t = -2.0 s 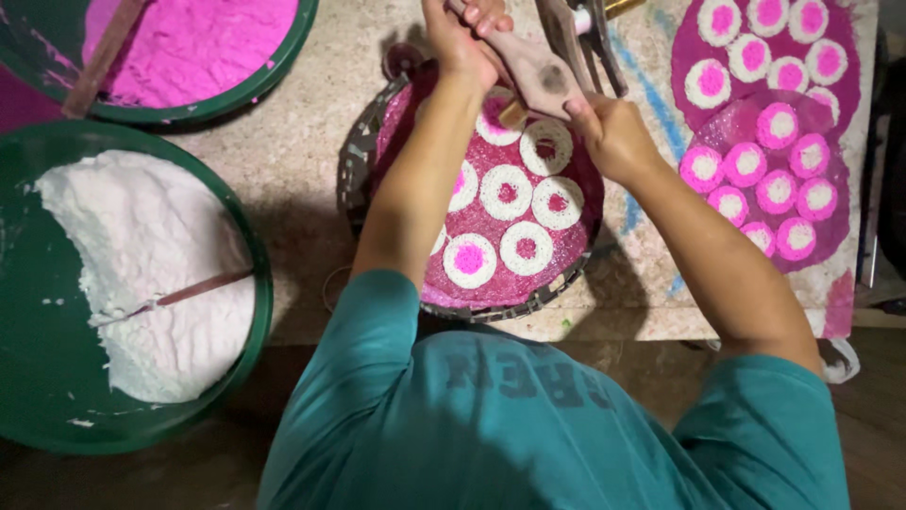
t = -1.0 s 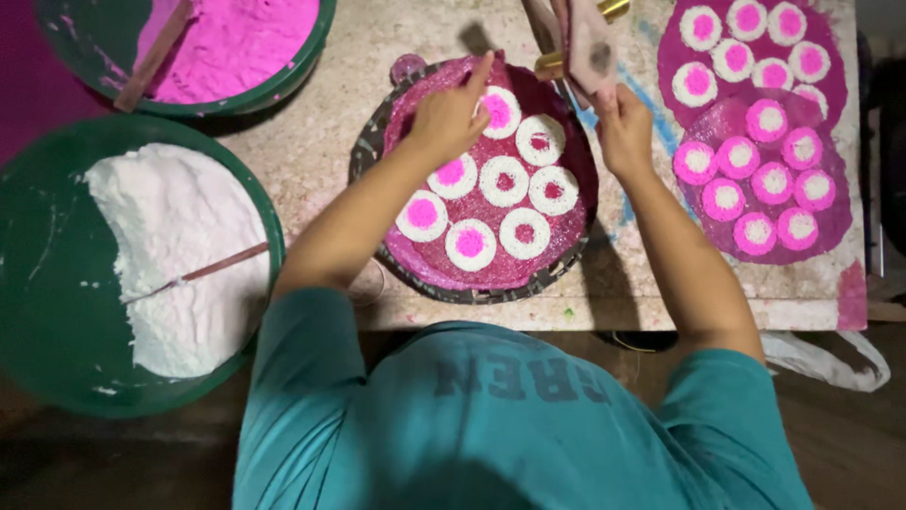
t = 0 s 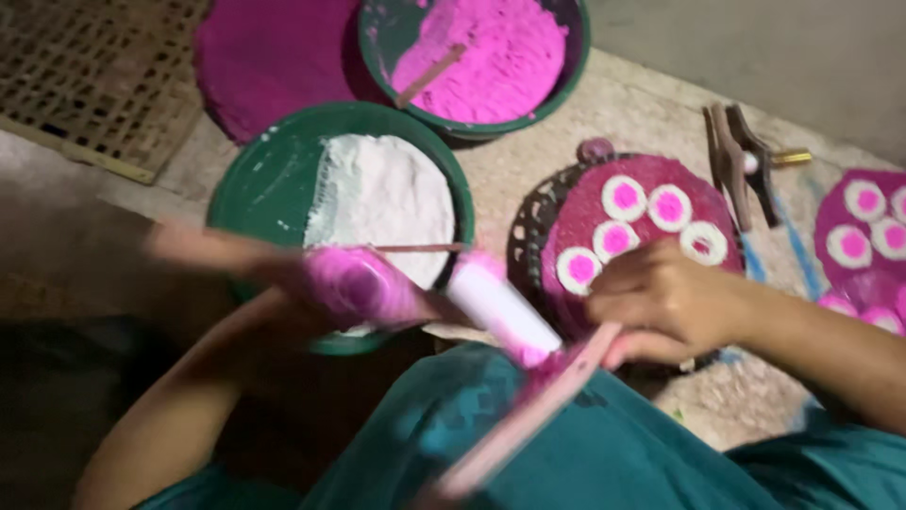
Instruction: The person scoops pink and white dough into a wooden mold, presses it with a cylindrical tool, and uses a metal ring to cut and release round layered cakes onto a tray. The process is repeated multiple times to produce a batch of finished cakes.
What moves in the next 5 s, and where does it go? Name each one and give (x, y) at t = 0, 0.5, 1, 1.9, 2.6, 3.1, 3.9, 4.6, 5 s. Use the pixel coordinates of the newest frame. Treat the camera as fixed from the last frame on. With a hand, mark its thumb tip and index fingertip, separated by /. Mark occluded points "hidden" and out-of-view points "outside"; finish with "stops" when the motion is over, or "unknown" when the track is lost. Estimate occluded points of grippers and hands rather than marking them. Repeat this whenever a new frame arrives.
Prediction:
wooden dough press with brass nozzle, pink-stained: (453, 315) (312, 96) (319, 19) (305, 21) (414, 82) (378, 47) (436, 110) (419, 145) (413, 129)
wooden spatula for pink dough: (430, 75) (469, 40) outside (432, 37) (535, 61) (440, 121) (567, 95) (529, 128) (521, 129)
left hand: (405, 353)/(443, 329) (348, 126)/(361, 133) (349, 35)/(352, 33) (335, 28)/(334, 40) (430, 102)/(427, 62) (395, 63)/(362, 10) (446, 124)/(423, 48) (433, 149)/(435, 127) (432, 156)/(427, 92)
right hand: (588, 358)/(607, 315) (419, 33)/(422, 19) (536, 16)/outside (451, 55)/(424, 35) (471, 92)/(444, 72) (461, 148)/(445, 102) (506, 122)/(493, 113) (462, 152)/(458, 140) (458, 143)/(458, 130)

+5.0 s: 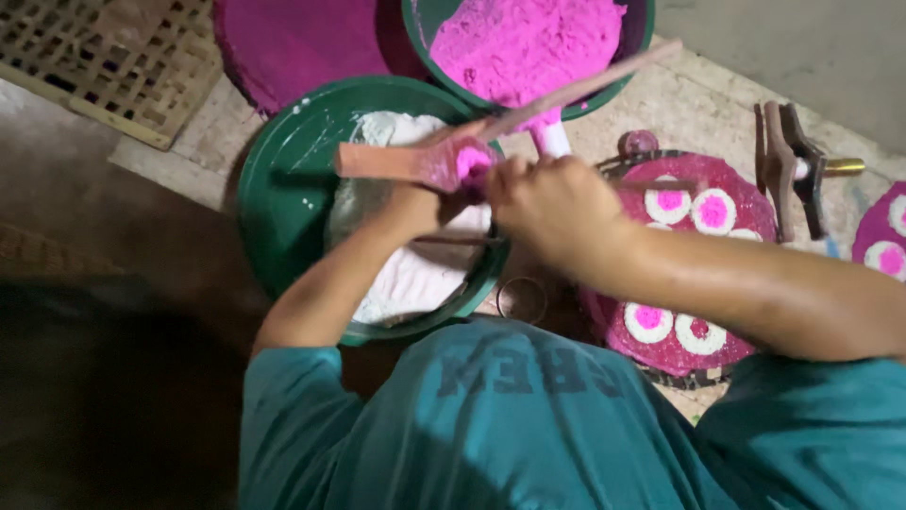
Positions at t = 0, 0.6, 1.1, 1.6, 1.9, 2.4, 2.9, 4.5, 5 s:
wooden dough press with brass nozzle, pink-stained: (471, 162) (420, 85) (412, 82) (387, 110) (403, 108) (619, 225) (682, 270) (753, 282) (730, 251)
wooden spatula for pink dough: (602, 184) (484, 179) (490, 166) (571, 132) (596, 85) (542, 95) stops
left hand: (489, 190)/(489, 123) (440, 84)/(418, 34) (435, 101)/(411, 53) (400, 151)/(404, 143) (411, 148)/(417, 141) (591, 267)/(608, 218) (667, 314)/(691, 285) unknown
right hand: (528, 191)/(528, 177) (519, 203)/(502, 156) (531, 190)/(522, 162) (597, 159)/(585, 138) (601, 37)/(597, 9) (772, 222)/(870, 96) (731, 329)/(761, 241) (826, 318)/(761, 343) (794, 289)/(763, 322)

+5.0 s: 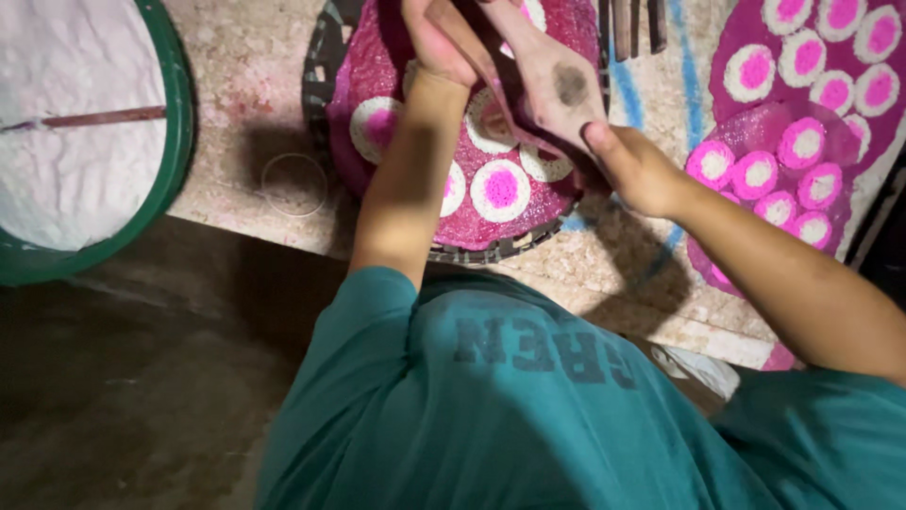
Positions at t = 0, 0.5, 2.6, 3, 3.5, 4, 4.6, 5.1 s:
wooden dough press with brass nozzle, pink-stained: (545, 85) (591, 98) hidden outside hidden hidden outside outside
dark pink mesh mat with white-and-pink cakes: (467, 120) (467, 120) (467, 120) (467, 120) (459, 108) (450, 123) (440, 126) (481, 139)
left hand: outside/(475, 17) outside (283, 154)/(292, 143) (321, 131)/(321, 116) (346, 73)/(333, 51) (343, 68)/(325, 39) (353, 72)/(336, 45) (370, 57)/(377, 36)
right hand: (600, 125)/(586, 167) (665, 146)/(618, 190) unknown

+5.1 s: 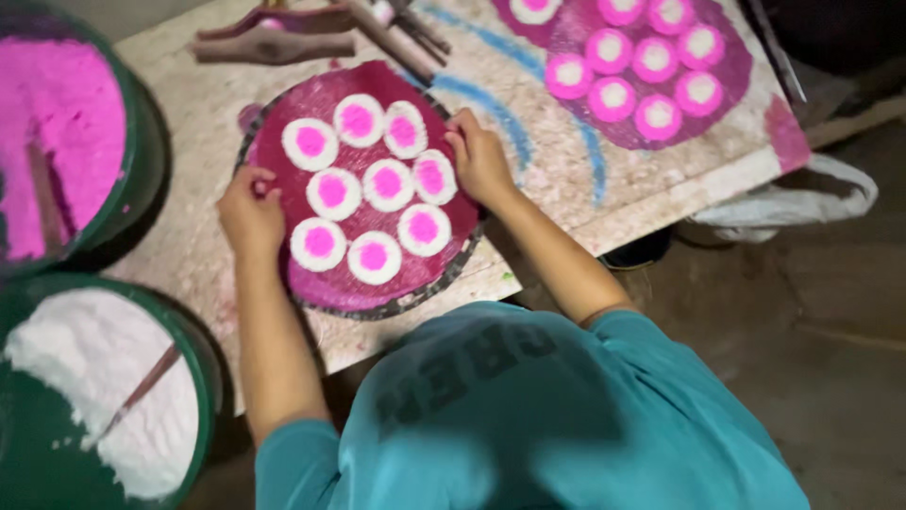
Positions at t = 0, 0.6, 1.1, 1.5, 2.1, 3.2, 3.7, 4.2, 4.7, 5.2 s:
wooden dough press with brass nozzle, pink-stained: (276, 35) (276, 35) (276, 35) (276, 35) (346, 38) (378, 218) (375, 224) (362, 224) (433, 131) (499, 109)
dark pink mesh mat with white-and-pink cakes: (368, 177) (672, 115) (688, 109) (677, 111) stops
thin metal ring: hidden (371, 311) (371, 311) (370, 318) (369, 328) (367, 278) (367, 278) (367, 278) (376, 261) (371, 231)
left hand: (274, 192)/(266, 178) (604, 72)/(630, 48) (620, 59)/(635, 34) (382, 193)/(361, 169) (362, 341)/(356, 351) (248, 274)/(283, 256) (260, 272)/(290, 261) (240, 275)/(279, 264) (412, 266)/(335, 234) (402, 254)/(330, 215)
right hand: (448, 132)/(452, 128) (780, 120)/(785, 121) (799, 120)/(811, 113) (580, 20)/(580, 3) (349, 30)/outside (406, 201)/(456, 207) (399, 218)/(435, 208) (386, 227)/(407, 216) (487, 137)/(502, 164) (556, 131)/(531, 162)

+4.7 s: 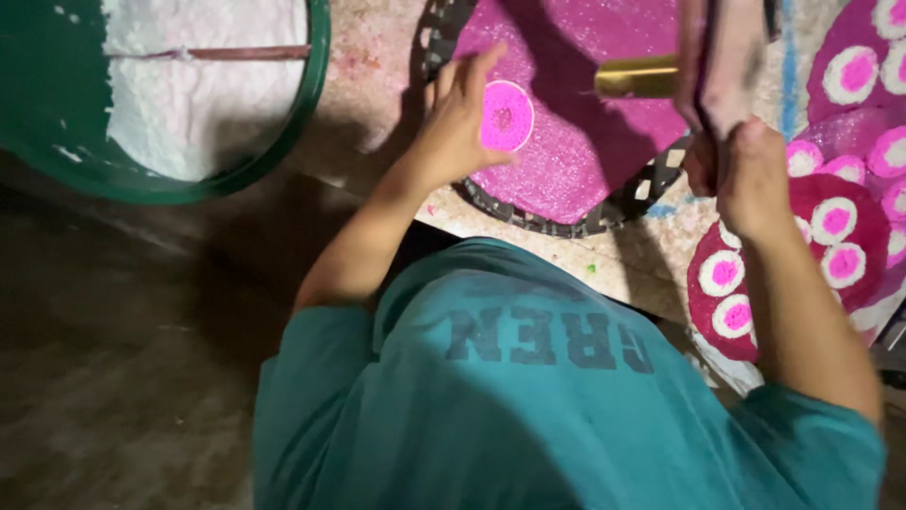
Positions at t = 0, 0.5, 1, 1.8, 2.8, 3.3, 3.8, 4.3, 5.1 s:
wooden dough press with brass nozzle, pink-stained: (708, 64) (782, 114) (633, 303) outside outside outside outside outside outside
thin metal ring: (503, 116) (512, 85) (459, 27) stops
left hand: (515, 155)/(495, 49) (521, 136)/(517, 26) (598, 260)/(635, 221) (111, 158)/(174, 154) (34, 47)/(45, 9) outside outside outside outside
right hand: (755, 128)/(700, 162) (789, 189)/(713, 186) (633, 260)/(674, 201) outside outside outside outside outside outside

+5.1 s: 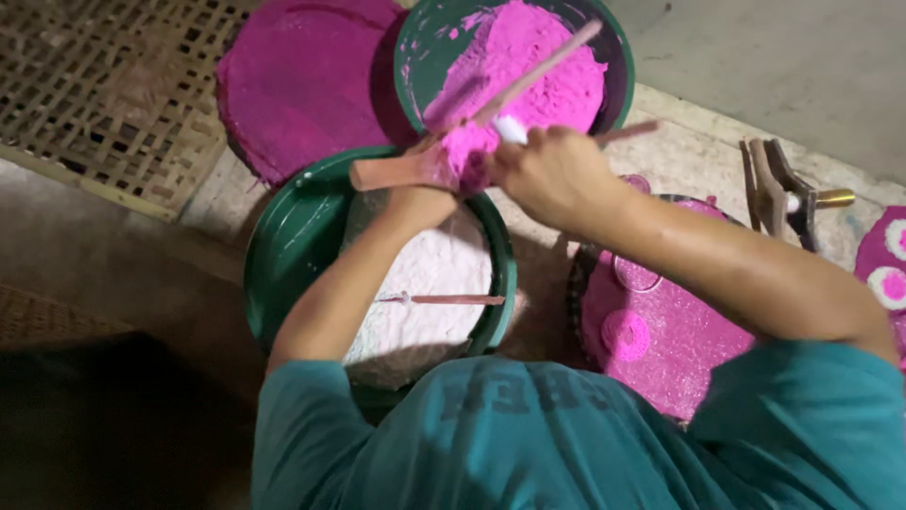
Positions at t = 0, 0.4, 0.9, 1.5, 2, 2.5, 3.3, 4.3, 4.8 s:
wooden dough press with brass nozzle, pink-stained: (464, 152) (466, 131) (474, 127) (493, 188) (487, 197) (467, 195) (463, 136) (391, 101) (601, 251)
wooden spatula for pink dough: (595, 139) (503, 117) (535, 186) (620, 191) (726, 174) (694, 216) (525, 210) (595, 148) (502, 118)
left hand: (477, 167)/(474, 122) (473, 141)/(452, 105) (485, 133)/(468, 82) (512, 217)/(511, 164) (498, 220)/(499, 176) (486, 212)/(494, 166) (479, 118)/(458, 79) (418, 132)/(421, 131) (553, 289)/(575, 262)
right hand: (517, 163)/(504, 150) (550, 172)/(530, 131) (543, 201)/(542, 167) (550, 212)/(548, 199) (634, 197)/(604, 181) (625, 229)/(620, 217) (548, 228)/(537, 190) (588, 99)/(572, 79) (736, 212)/(805, 118)

